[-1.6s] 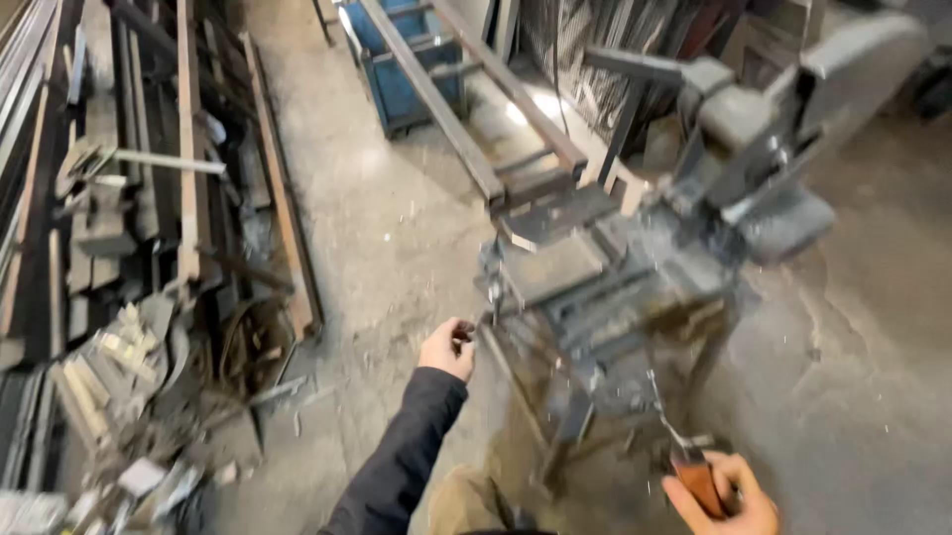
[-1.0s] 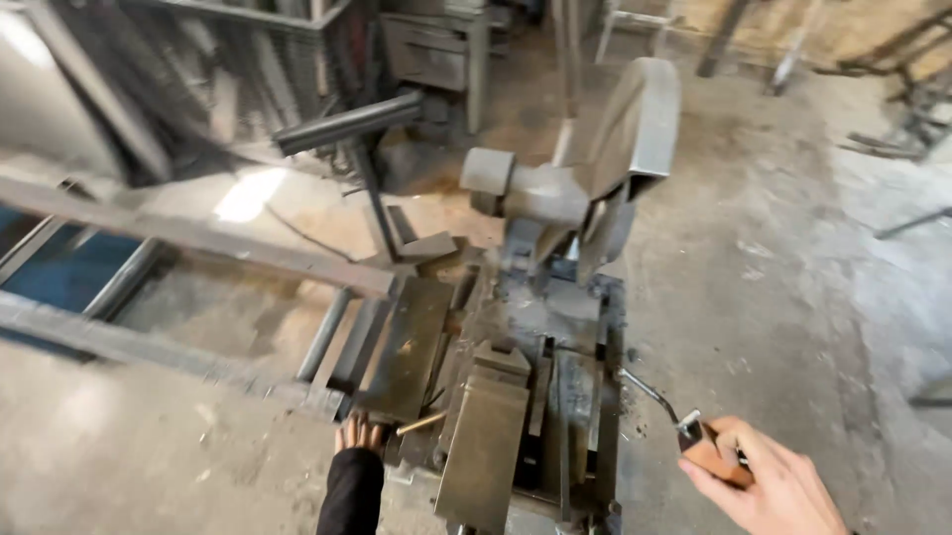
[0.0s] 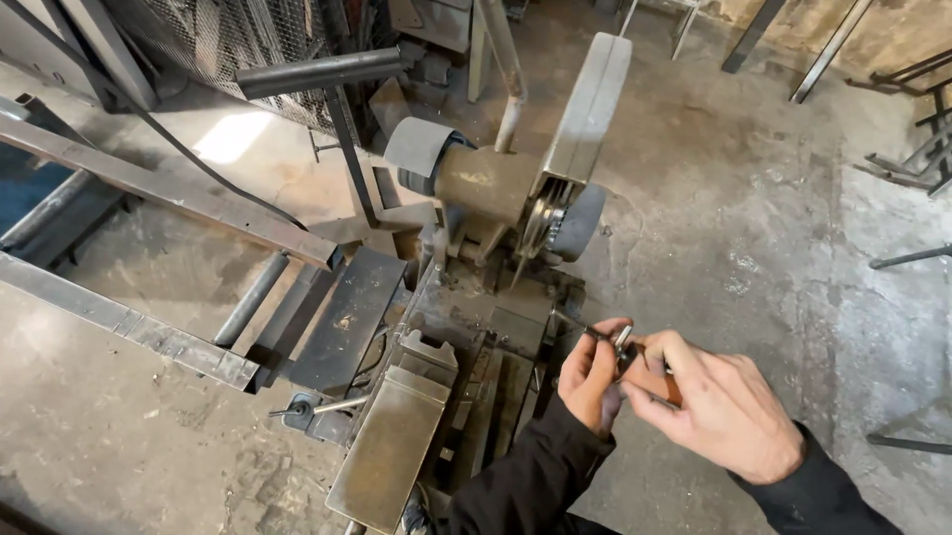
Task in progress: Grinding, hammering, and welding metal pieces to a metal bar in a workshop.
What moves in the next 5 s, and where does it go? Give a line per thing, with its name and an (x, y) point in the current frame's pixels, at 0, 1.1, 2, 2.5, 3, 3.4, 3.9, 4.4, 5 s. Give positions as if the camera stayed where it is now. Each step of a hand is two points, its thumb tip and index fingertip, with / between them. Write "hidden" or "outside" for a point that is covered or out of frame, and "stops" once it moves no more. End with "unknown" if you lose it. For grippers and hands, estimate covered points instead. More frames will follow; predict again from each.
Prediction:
bent metal rod tool with wooden handle: (637, 364) (595, 294) (586, 296) (588, 300) (586, 300) (585, 300) (581, 297) (626, 328) (634, 345)
left hand: (608, 346)/(626, 323) (568, 285)/(579, 286) (558, 280)/(572, 292) (560, 283)/(574, 293) (560, 285)/(579, 295) (561, 278)/(579, 291) (558, 273)/(579, 294) (617, 327)/(603, 303) (623, 343)/(609, 316)
right hand: (642, 391)/(661, 359) (592, 315)/(612, 288) (585, 315)/(601, 287) (587, 318)/(603, 287) (584, 314)/(600, 288) (585, 315)/(603, 288) (581, 313)/(599, 286) (629, 353)/(659, 335) (630, 366)/(660, 361)

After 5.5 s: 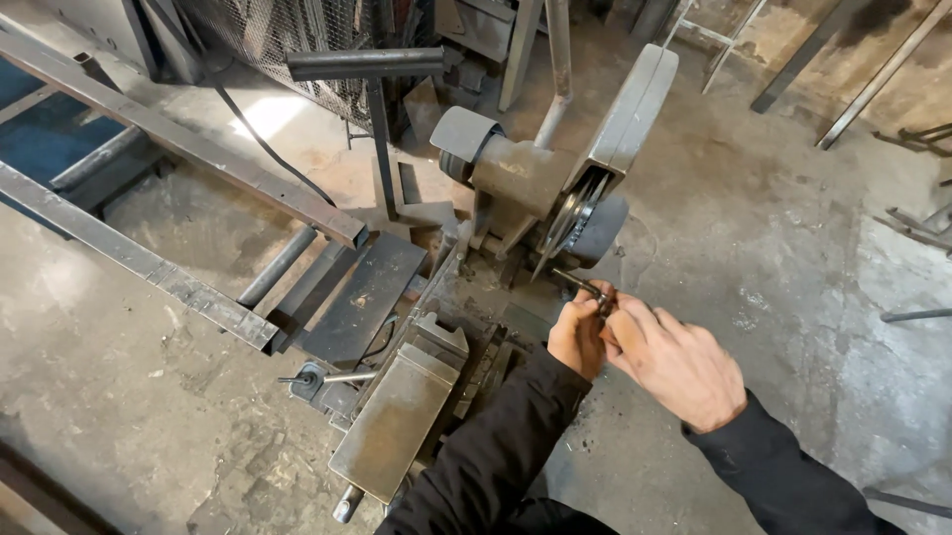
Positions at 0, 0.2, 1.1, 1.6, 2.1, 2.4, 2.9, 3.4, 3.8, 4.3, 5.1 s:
bent metal rod tool with wooden handle: (605, 312) (601, 313) (598, 322) (604, 327) (606, 353) (598, 358) (596, 361) (578, 383) (614, 382) (569, 353) (568, 352)
left hand: (595, 305)/(613, 288) (588, 306)/(603, 291) (586, 318)/(598, 305) (594, 323)/(607, 310) (607, 336)/(624, 337) (592, 349)/(604, 354) (588, 353)/(607, 358) (561, 335)/(592, 341) (564, 341)/(574, 355) (557, 337)/(574, 363) (555, 337)/(588, 360)
right hand: (605, 336)/(629, 338) (608, 330)/(627, 339) (606, 341)/(628, 352) (614, 346)/(634, 359) (607, 385)/(622, 387) (584, 381)/(601, 382) (579, 390)/(594, 385) (572, 403)/(605, 391) (618, 381)/(615, 366) (544, 389)/(567, 380) (541, 379)/(557, 376)

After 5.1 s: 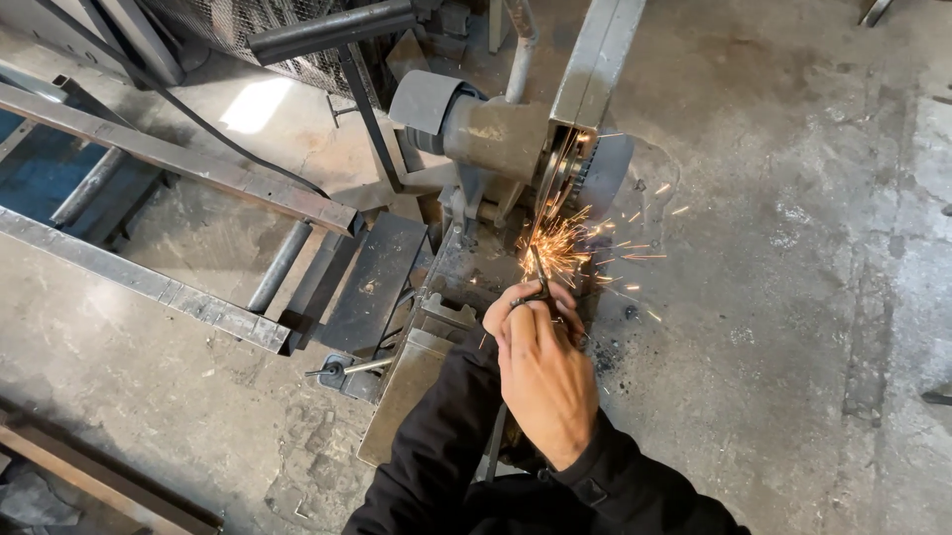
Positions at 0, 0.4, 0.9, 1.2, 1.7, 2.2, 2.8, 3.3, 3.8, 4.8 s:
bent metal rod tool with wooden handle: (540, 300) (539, 316) (570, 319) (586, 318) (536, 290) (526, 301) (585, 319) (599, 329) (591, 310) (558, 354)
left hand: (535, 286)/(569, 305) (528, 288)/(549, 293) (527, 279)/(538, 296) (532, 279)/(541, 302) (533, 292)/(546, 300) (533, 294)/(548, 299) (530, 286)/(542, 309) (558, 313)/(568, 306) (534, 281)/(551, 275) (551, 315)/(539, 310)
right hand: (506, 331)/(520, 327) (519, 337)/(540, 332) (585, 305)/(594, 309) (608, 308)/(575, 294) (511, 321)/(525, 302) (509, 333)/(530, 336) (602, 304)/(579, 301) (639, 363)/(634, 359) (605, 379)/(620, 414) (602, 396)/(590, 383)

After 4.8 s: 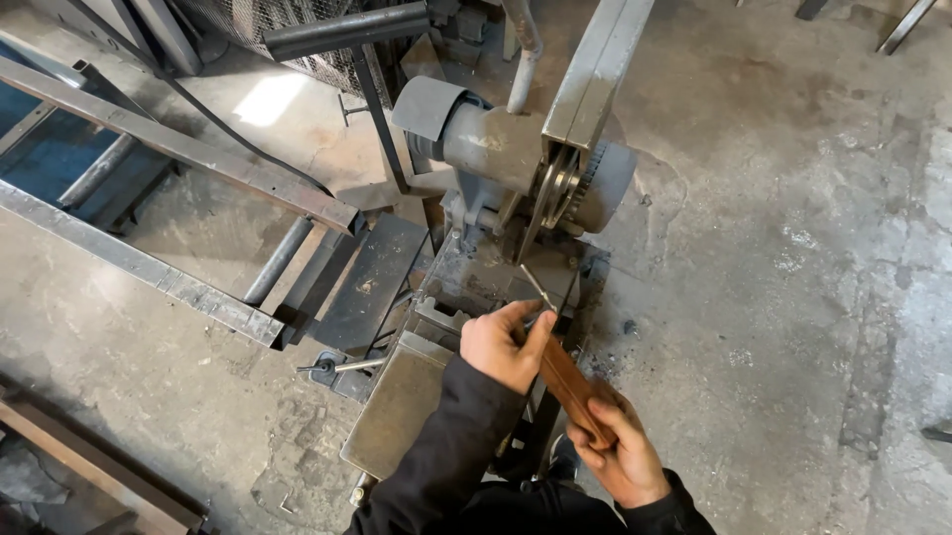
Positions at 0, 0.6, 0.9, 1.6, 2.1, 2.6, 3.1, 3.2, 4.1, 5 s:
bent metal rod tool with wooden handle: (553, 358) (574, 388) (558, 378) (568, 320) (557, 327) (571, 368) (528, 348) (509, 341) (428, 348) (386, 323)
short square metal tube piece: hidden hidden hidden hidden hidden hidden hidden hidden (537, 306) (521, 232)
left hand: (548, 318)/(537, 312) (578, 352)/(608, 340) (565, 323)/(592, 334) (530, 275)/(564, 286) (548, 283)/(565, 288) (571, 331)/(553, 281) (492, 306)/(508, 266) (466, 298)/(519, 264) (412, 312)/(480, 298) (361, 284)/(439, 274)
right hand: (595, 403)/(583, 390) (623, 430)/(577, 389) (591, 438)/(617, 442) (556, 374)/(575, 396) (559, 386)/(596, 401) (609, 398)/(584, 390) (582, 389)/(531, 377) (558, 380)/(507, 352) (521, 325)/(522, 283) (520, 242)/(522, 223)

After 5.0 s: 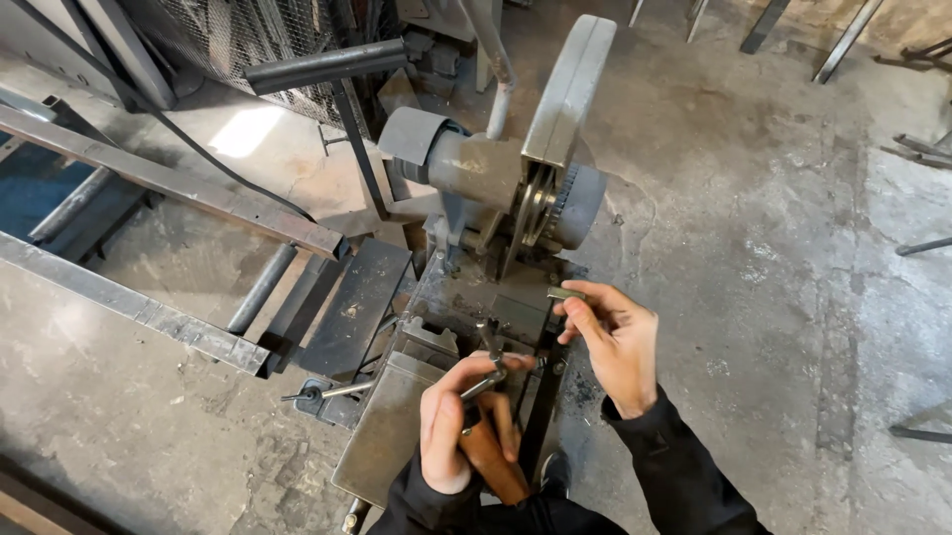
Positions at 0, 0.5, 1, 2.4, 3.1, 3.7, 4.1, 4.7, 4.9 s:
bent metal rod tool with wooden handle: (476, 431) (324, 355) (316, 341) (338, 347) (333, 350) (337, 344) (290, 346) (255, 337) (250, 335)
short square metal tube piece: (567, 296) (495, 222) (515, 219) (505, 229) (501, 229) (491, 233) (497, 251) (466, 201) (466, 184)
left hand: (448, 395)/(513, 362) (294, 321)/(362, 303) (290, 307)/(350, 293) (308, 306)/(376, 296) (307, 308)/(370, 297) (308, 304)/(374, 296) (253, 306)/(329, 292) (214, 297)/(297, 283) (210, 293)/(290, 278)
right hand: (569, 306)/(565, 286) (491, 229)/(498, 223) (506, 223)/(507, 218) (493, 228)/(492, 222) (493, 231)/(489, 229) (486, 239)/(485, 229) (506, 261)/(503, 238) (458, 215)/(465, 192) (456, 191)/(461, 177)

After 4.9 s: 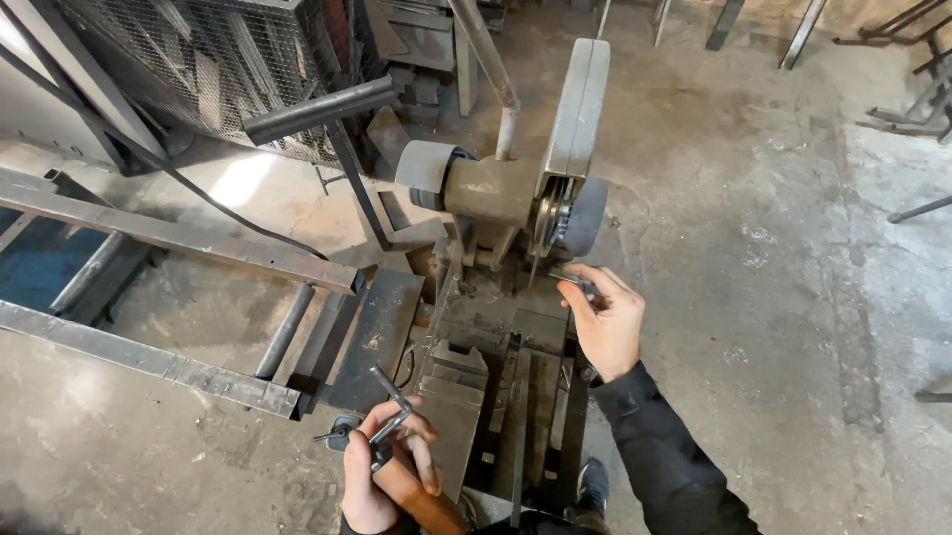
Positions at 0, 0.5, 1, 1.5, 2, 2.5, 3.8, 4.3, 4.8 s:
bent metal rod tool with wooden handle: (390, 468) (385, 457) (390, 459) (393, 460) (382, 458) (382, 459) (391, 454) (399, 446) (398, 445)
short square metal tube piece: (571, 278) (552, 273) (553, 270) (549, 273) (573, 289) (580, 297) (580, 282) (594, 292) (584, 293)
left hand: (347, 430)/(414, 398) (344, 417)/(410, 389) (349, 418)/(412, 391) (354, 419)/(419, 392) (339, 419)/(408, 389) (341, 420)/(407, 389) (354, 413)/(422, 389) (366, 403)/(431, 385) (365, 401)/(431, 384)
right hand: (562, 286)/(564, 272) (547, 283)/(550, 267) (547, 281)/(549, 264) (546, 285)/(547, 268) (564, 299)/(573, 280) (573, 304)/(581, 287) (583, 288)/(584, 279) (585, 293)/(596, 283) (575, 300)/(587, 289)

